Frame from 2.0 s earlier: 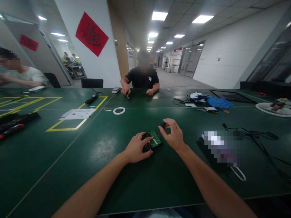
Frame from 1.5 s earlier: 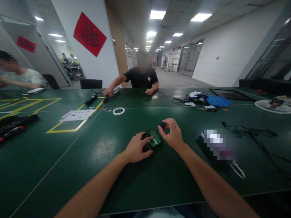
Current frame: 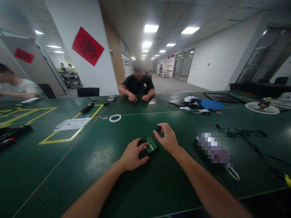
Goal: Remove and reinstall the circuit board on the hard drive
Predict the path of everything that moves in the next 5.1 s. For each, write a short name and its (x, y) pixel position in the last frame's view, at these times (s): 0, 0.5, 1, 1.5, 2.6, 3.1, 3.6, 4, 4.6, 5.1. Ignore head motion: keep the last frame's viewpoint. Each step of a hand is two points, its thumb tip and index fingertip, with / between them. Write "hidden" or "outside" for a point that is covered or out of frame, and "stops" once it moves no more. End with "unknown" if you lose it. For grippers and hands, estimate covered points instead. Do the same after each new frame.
dark green-handled screwdriver: (158, 129) (158, 130) (156, 130) (157, 128) (159, 129) (158, 127) (158, 129) (157, 130) (179, 120) (176, 129)
right hand: (156, 131)/(158, 125) (156, 132)/(157, 125) (155, 133)/(155, 125) (156, 131)/(157, 124) (156, 130)/(157, 125) (156, 130)/(158, 124) (156, 131)/(157, 125) (154, 131)/(158, 125) (173, 120)/(175, 118) (174, 129)/(175, 129)

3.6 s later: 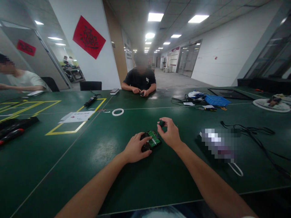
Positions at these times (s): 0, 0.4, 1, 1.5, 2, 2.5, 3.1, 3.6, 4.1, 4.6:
dark green-handled screwdriver: (161, 124) (161, 124) (183, 115) (179, 124) (161, 133) stops
right hand: (159, 126)/(161, 119) (157, 126)/(161, 120) (178, 115)/(179, 113) (177, 125)/(178, 125) (158, 135)/(158, 134) (156, 137)/(156, 136) stops

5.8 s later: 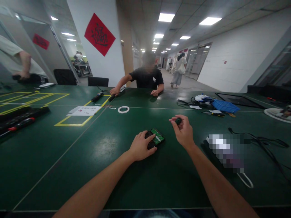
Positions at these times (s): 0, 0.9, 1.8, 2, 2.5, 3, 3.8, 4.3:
dark green-handled screwdriver: (178, 121) (173, 123) (168, 126) (170, 124) stops
right hand: (172, 123)/(174, 116) (169, 127)/(173, 115) (164, 130)/(168, 119) (167, 128)/(169, 118) (167, 128)/(169, 120) (169, 128)/(170, 121) (168, 127)/(170, 120) (167, 128)/(169, 122)

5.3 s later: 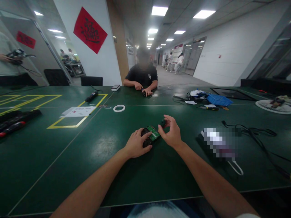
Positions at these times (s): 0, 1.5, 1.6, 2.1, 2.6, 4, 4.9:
black hard drive: (148, 136) (160, 124) (165, 126) (199, 113) (214, 118) hidden (163, 132)
green circuit board: (154, 133) (164, 116) (167, 115) (198, 107) (209, 115) hidden (204, 122)
dark green-handled screwdriver: (163, 124) (167, 150) (167, 150) (165, 152) (161, 148) (160, 147) (147, 135)
left hand: (151, 147)/(152, 133) (167, 121)/(156, 114) (173, 120)/(161, 113) (173, 159)/(174, 145) (166, 154)/(165, 145) (165, 154)/(165, 146) (150, 135)/(148, 133)
right hand: (160, 126)/(164, 116) (170, 117)/(157, 117) (176, 115)/(161, 116) (202, 103)/(193, 109) (214, 106)/(212, 113) unknown

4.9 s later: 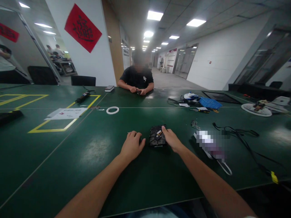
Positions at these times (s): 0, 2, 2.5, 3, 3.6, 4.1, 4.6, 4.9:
black hard drive: (157, 136) (147, 140) (145, 139) (144, 141) (143, 141) (143, 142) (139, 142) (139, 142)
green circuit board: (196, 125) hidden (189, 122) (190, 124) (184, 124) (174, 125) stops
dark green-handled screwdriver: (141, 139) (136, 120) (136, 120) (136, 120) (136, 120) (136, 120) hidden hidden
left hand: (144, 140)/(142, 137) (137, 142)/(143, 135) (132, 138)/(139, 135) (129, 138)/(135, 134) (135, 147)/(133, 133) (139, 153)/(136, 134) (132, 153)/(132, 133) (133, 156)/(133, 132)

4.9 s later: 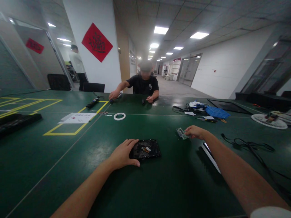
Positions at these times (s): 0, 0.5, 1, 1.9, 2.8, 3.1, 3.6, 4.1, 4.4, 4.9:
black hard drive: (145, 150) (145, 149) (146, 148) (154, 151) (151, 150) (147, 148) (146, 151) (148, 151) (150, 149) (150, 149)
green circuit board: (182, 133) (175, 132) (166, 131) (153, 147) (152, 147) (151, 147) (152, 148) (151, 147) (152, 147) hidden
left hand: (140, 164)/(140, 139) (139, 160)/(138, 138) (136, 146)/(137, 138) (138, 143)/(137, 139) (139, 146)/(139, 142) (140, 145)/(139, 141) (140, 145)/(139, 141) (139, 143)/(139, 139) (130, 141)/(134, 135) (148, 146)/(150, 137)
right hand: (183, 134)/(184, 134) (180, 130)/(178, 131) (171, 133)/(168, 128) (154, 151)/(152, 144) (154, 151)/(155, 139) (153, 150)/(153, 140) (155, 149)/(154, 141) (152, 147)/(153, 141) (160, 140)/(158, 135) (149, 152)/(145, 149)

